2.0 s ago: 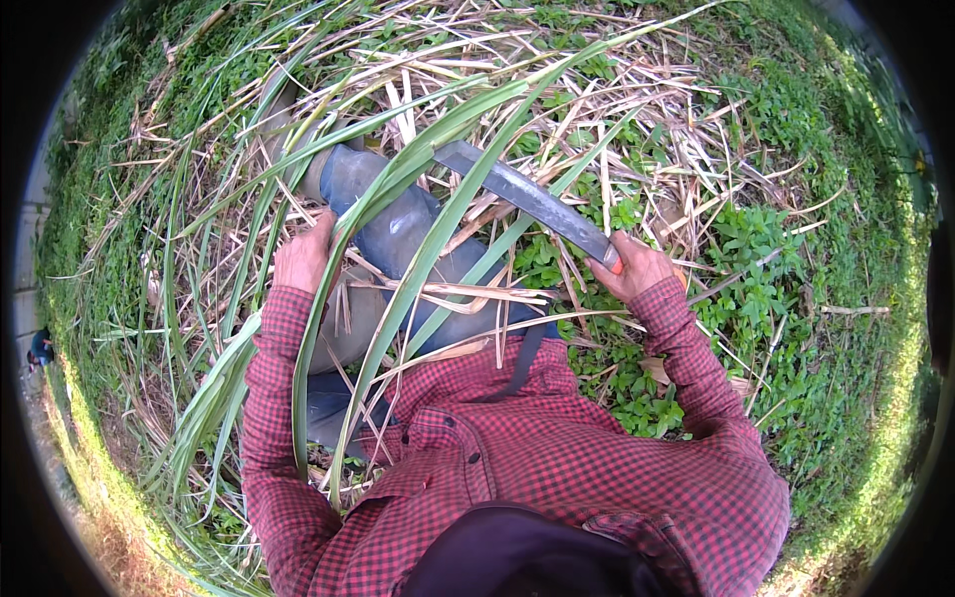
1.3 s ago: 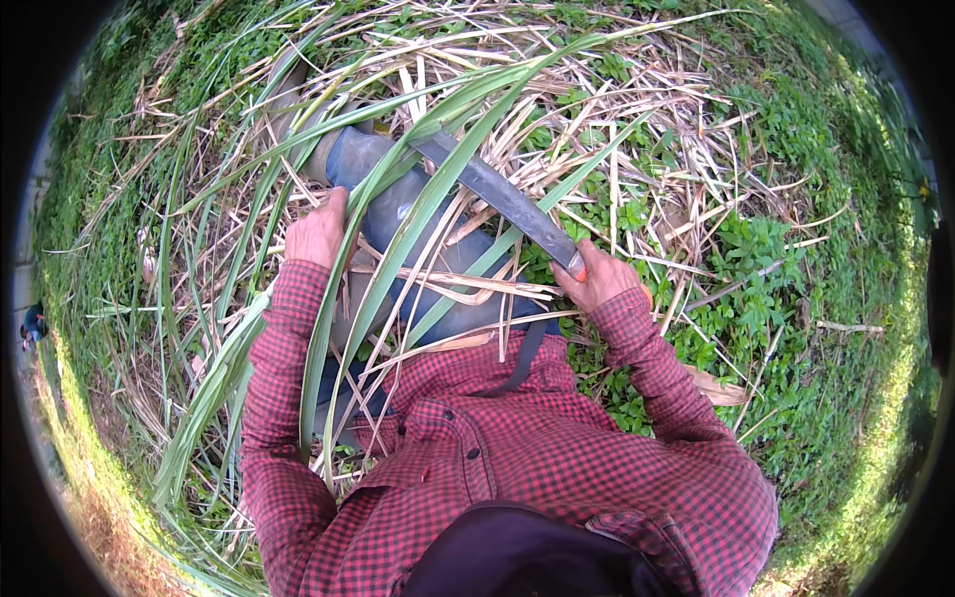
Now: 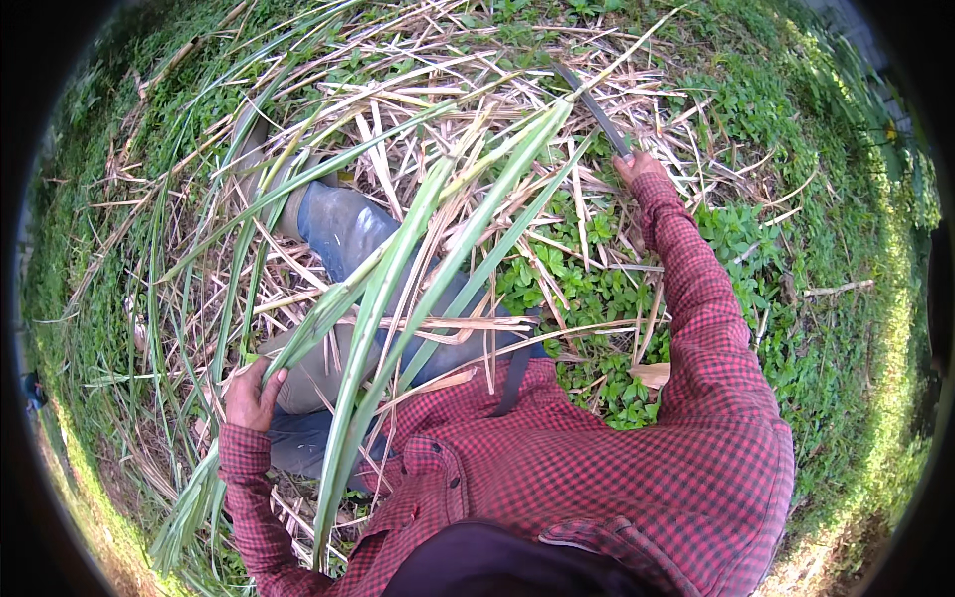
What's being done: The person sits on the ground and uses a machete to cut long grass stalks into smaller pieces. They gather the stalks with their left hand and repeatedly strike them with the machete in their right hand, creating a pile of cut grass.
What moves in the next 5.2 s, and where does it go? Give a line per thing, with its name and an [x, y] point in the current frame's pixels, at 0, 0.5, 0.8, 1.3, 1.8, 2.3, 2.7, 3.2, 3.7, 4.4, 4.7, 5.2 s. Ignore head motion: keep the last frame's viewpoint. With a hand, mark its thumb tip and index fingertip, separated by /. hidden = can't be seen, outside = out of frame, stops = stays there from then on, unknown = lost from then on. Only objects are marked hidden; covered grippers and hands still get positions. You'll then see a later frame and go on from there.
machete with orange handle: [600, 116] [658, 123] [610, 146] [505, 163] [579, 117] [541, 135] [633, 121] [562, 162] [551, 181] [590, 190] [611, 208] [464, 193]
bunch of long green leafy grass: [336, 303] [299, 340] [346, 300] [358, 271] [339, 317] [344, 346] [353, 338] [359, 330] [311, 392] [312, 368] [344, 318] [407, 221]
left hand: [285, 368]/[274, 362] [259, 420]/[257, 420] [318, 340]/[322, 344] [330, 302]/[342, 331] [304, 362]/[312, 378] [304, 387]/[313, 413] [297, 387]/[311, 415] [323, 351]/[295, 324] [247, 372]/[244, 366] [315, 393]/[287, 371] [338, 344]/[321, 337] [390, 248]/[383, 268]
right hand: [605, 160]/[624, 160] [647, 131]/[658, 148] [610, 200]/[619, 207] [547, 223]/[568, 205] [607, 167]/[623, 159] [583, 180]/[601, 174] [632, 165]/[646, 171] [567, 211]/[590, 216] [550, 215]/[578, 213] [588, 220]/[599, 236] [610, 239]/[610, 259] [533, 245]/[556, 226]

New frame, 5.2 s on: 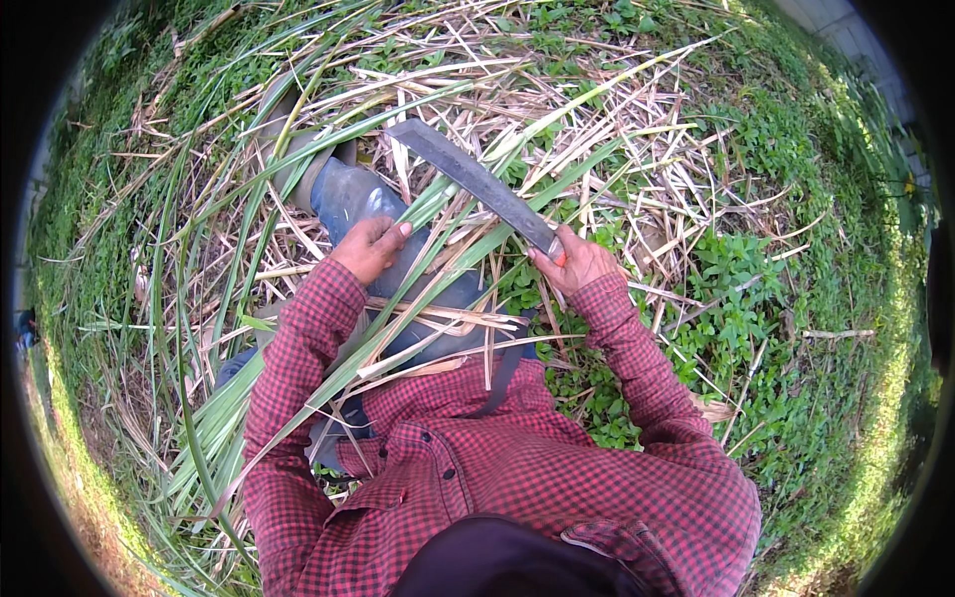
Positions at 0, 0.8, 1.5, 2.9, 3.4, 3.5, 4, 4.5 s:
machete with orange handle: [485, 187] [584, 124] [518, 152] [593, 167] [543, 165] [537, 168] outside [536, 135]
bunch of long green leafy grass: [425, 204] [390, 222] [358, 211] [385, 177] [363, 211] [355, 222] [353, 162] [298, 171]
left hand: [404, 227]/[395, 247] [359, 256]/[351, 252] [341, 229]/[326, 223] [374, 181]/[356, 176] [370, 236]/[335, 189] [348, 264]/[315, 221] [333, 188]/[316, 177] [258, 202]/[247, 196]
right hand: [544, 246]/[570, 233] [607, 189]/[628, 191] [561, 228]/[581, 217] [581, 231]/[594, 225] [565, 240]/[574, 239] [559, 243]/[569, 241] [648, 24]/[642, 17] [572, 224]/[586, 203]

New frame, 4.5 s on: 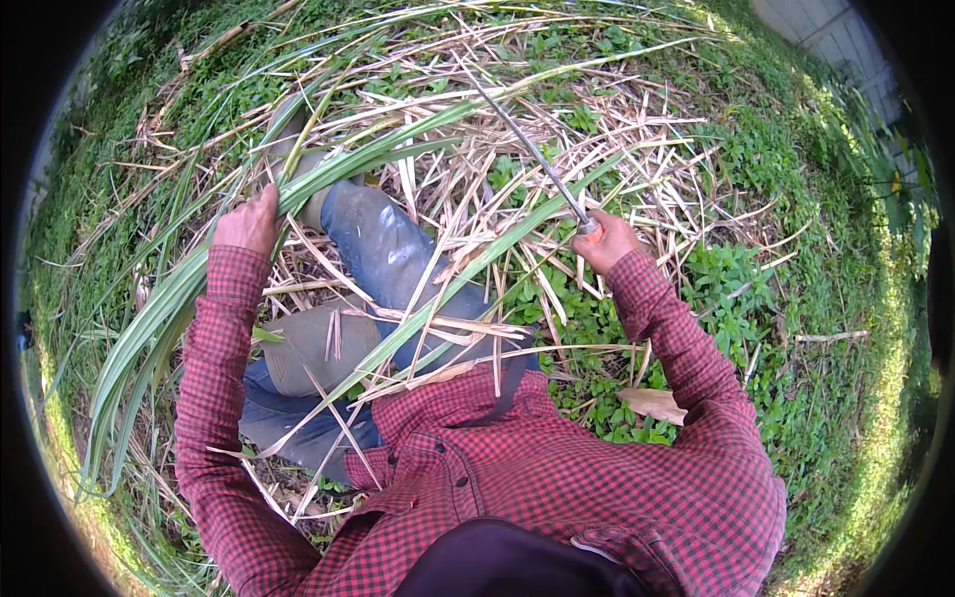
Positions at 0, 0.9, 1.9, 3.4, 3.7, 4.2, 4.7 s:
machete with orange handle: [537, 155] [490, 149] [568, 142] [633, 148] [567, 167] [427, 162] [583, 210]
bunch of long green leafy grass: [313, 182] [344, 227] [333, 281] [326, 311] [351, 300] [372, 299] [234, 248]
left hand: [272, 210]/[262, 203] [311, 271]/[293, 265] [284, 337]/[269, 329] [266, 369]/[260, 354] [318, 349]/[317, 374] [346, 324]/[344, 360] [200, 309]/[193, 322]
right hand: [571, 238]/[583, 219] [554, 208]/[559, 189] [602, 204]/[611, 189] [643, 204]/[653, 197] [570, 231]/[585, 217] [535, 238]/[547, 205] [586, 279]/[599, 267]

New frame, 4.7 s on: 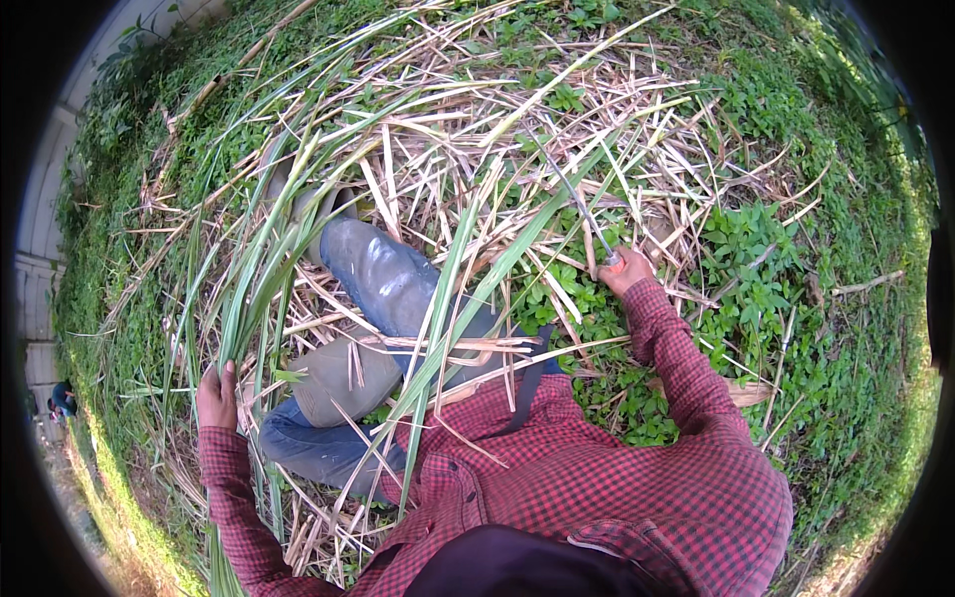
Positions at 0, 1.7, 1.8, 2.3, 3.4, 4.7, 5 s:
machete with orange handle: [579, 201] [618, 209] [618, 214] [624, 180] stops
bunch of long green leafy grass: [246, 306] [200, 153] [164, 235] [216, 432] outside stops
long dry tan stalk: [284, 137] [284, 137] [284, 137] [284, 137] [218, 123] [182, 189] [139, 203]
pale stalk with green leafy top: hidden hidden hidden hidden [215, 353] [229, 320] [259, 405]
left hand: [224, 369]/[222, 379] [200, 183]/[191, 178] [164, 266]/[156, 261] [246, 478]/[236, 476] [295, 482]/[266, 479] [201, 333]/[196, 331] [249, 413]/[222, 432]
right hand: [598, 270]/[611, 255] [611, 288]/[636, 268] [611, 288]/[636, 268] [511, 116]/[515, 111] [342, 51]/[348, 43] [406, 61]/[421, 52] [402, 52]/[412, 45]

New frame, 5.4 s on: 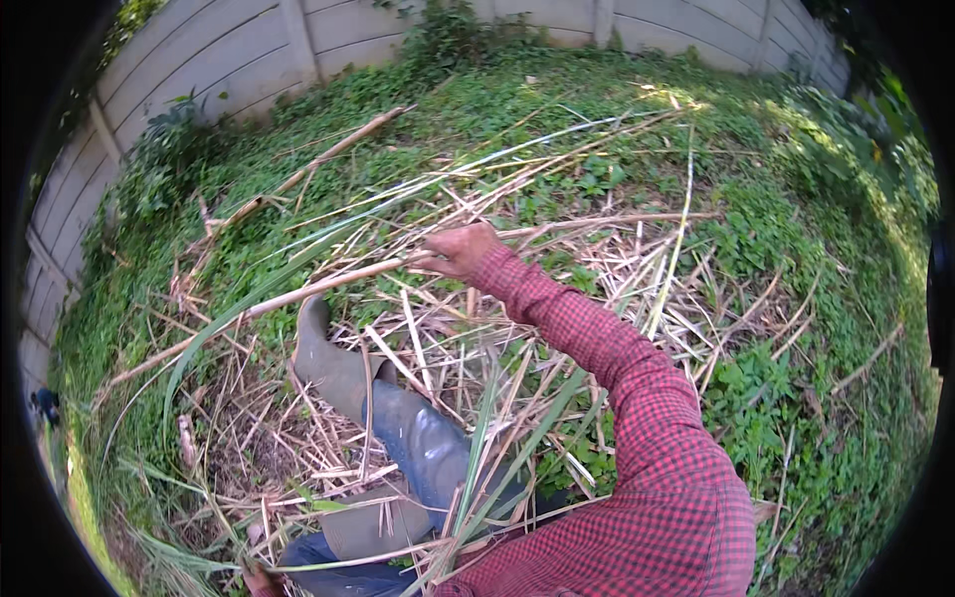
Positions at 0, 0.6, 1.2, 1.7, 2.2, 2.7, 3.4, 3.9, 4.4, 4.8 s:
machete with orange handle: [655, 373] [655, 373] [655, 373] [643, 386] [654, 398] [494, 395] [564, 361] [580, 353] [623, 334] [686, 320]
long dry tan stalk: [388, 266] [565, 319] [454, 312] [415, 370] [403, 386] [406, 410] [419, 415] [407, 435] [414, 448] [418, 469]
left hand: [199, 497]/[171, 499] [249, 371]/[238, 357] [254, 430]/[264, 418] [300, 420]/[295, 414] [336, 424]/[327, 420] [372, 429]/[364, 424] [384, 435]/[374, 452] [327, 487]/[317, 497] [308, 521]/[305, 522] [333, 523]/[327, 535]
right hand: [431, 266]/[449, 249] [476, 343]/[498, 323] [556, 293]/[557, 267] [647, 426]/[656, 421] [652, 430]/[657, 433] [561, 442]/[568, 421] [621, 399]/[626, 385] [639, 377]/[642, 364] [675, 355]/[675, 342] [691, 337]/[703, 329]

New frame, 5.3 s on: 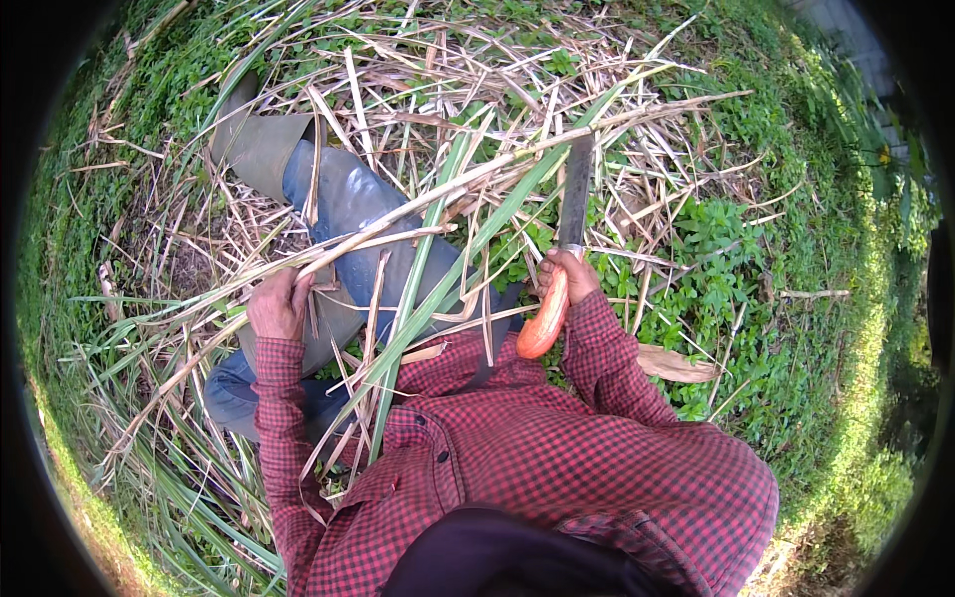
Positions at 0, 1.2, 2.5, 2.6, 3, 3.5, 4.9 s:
machete with orange handle: [571, 221] [534, 123] [599, 126] [575, 153] [485, 161] [560, 121] [645, 130]
long dry tan stalk: [366, 234] [243, 311] [205, 316] [225, 297] [247, 201] [194, 291] [358, 217]
left hand: [309, 278]/[292, 282] [356, 223]/[341, 228] [186, 327]/[205, 315] [178, 331]/[198, 311] [169, 260]/[197, 236] [170, 295]/[196, 278] [156, 338]/[169, 325]
right hand: [551, 250]/[554, 253] [579, 178]/[597, 165] [581, 180]/[602, 168] [571, 173]/[591, 168] [544, 233]/[562, 217] [571, 149]/[591, 147] [638, 165]/[652, 173]

